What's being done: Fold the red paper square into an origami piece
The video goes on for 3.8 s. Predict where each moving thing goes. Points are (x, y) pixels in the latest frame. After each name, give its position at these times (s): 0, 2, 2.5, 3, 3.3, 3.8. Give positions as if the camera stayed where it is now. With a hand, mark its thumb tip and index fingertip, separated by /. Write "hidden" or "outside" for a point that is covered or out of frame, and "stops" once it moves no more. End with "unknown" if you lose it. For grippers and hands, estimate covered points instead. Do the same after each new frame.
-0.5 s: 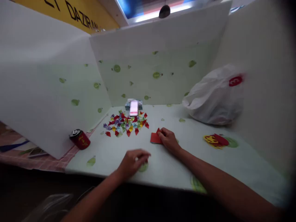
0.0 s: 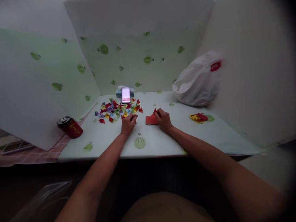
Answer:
partly folded red origami paper: (155, 112) (160, 108) (160, 106) (158, 107) (159, 109) (156, 112)
right hand: (155, 113)/(157, 116) (159, 109)/(162, 113) (160, 106)/(161, 110) (156, 106)/(157, 109) (158, 108)/(158, 113) (155, 112)/(158, 116)

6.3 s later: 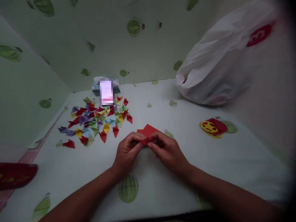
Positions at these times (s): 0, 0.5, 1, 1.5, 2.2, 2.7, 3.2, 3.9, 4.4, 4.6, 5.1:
left hand: (145, 142)/(145, 142) (143, 142)/(145, 144) (144, 143)/(146, 144) (144, 144)/(146, 147) stops

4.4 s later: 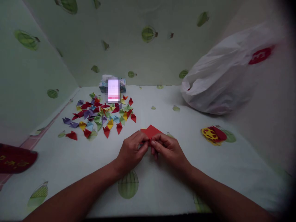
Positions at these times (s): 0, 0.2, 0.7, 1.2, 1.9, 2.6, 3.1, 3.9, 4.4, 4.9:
left hand: (146, 141)/(148, 145) (147, 141)/(148, 146) (147, 141)/(149, 146) (147, 141)/(149, 146) (147, 142)/(148, 147) (147, 142)/(148, 147) (145, 140)/(148, 142) (147, 142)/(149, 146) (147, 141)/(149, 145) (144, 138)/(147, 139)
right hand: (150, 142)/(152, 146) (149, 143)/(152, 146) (150, 143)/(153, 146) (151, 141)/(153, 147) (150, 142)/(153, 147) (151, 142)/(153, 147) (153, 139)/(155, 142) (151, 142)/(153, 146) (153, 140)/(156, 145) (156, 135)/(159, 139)

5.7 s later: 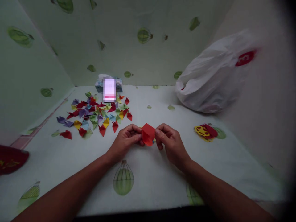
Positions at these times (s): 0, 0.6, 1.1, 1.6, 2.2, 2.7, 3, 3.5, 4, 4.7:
partly folded red origami paper: (148, 138) (146, 143) (146, 145) (146, 144) (146, 146) (146, 146) (146, 146) stops
left hand: (143, 135)/(141, 133) (146, 139)/(143, 138) (146, 139)/(143, 139) (146, 137)/(143, 138) (147, 138)/(144, 138) (148, 139)/(144, 139) (147, 139)/(144, 139) (148, 140)/(144, 140) (148, 141)/(144, 140) (149, 143)/(145, 142)
right hand: (153, 130)/(157, 139) (147, 138)/(148, 140) (146, 139)/(148, 142) (147, 137)/(148, 141) (146, 138)/(149, 141) (146, 138)/(149, 142) (145, 138)/(148, 142) (146, 138)/(148, 142) (145, 138)/(149, 143) (149, 135)/(151, 142)

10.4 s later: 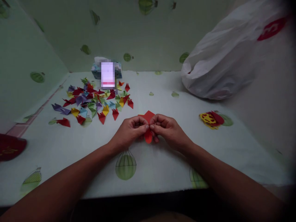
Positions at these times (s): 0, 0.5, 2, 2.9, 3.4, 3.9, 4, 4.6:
partly folded red origami paper: (148, 134) (149, 135) (150, 133) (151, 130) (152, 130) (149, 121) (150, 121) (147, 126)
left hand: (151, 126)/(147, 128) (152, 129)/(149, 131) (151, 126)/(147, 127) (148, 122)/(145, 124) (150, 125)/(148, 125) (144, 119)/(139, 121) (146, 121)/(140, 122) (153, 129)/(147, 123)

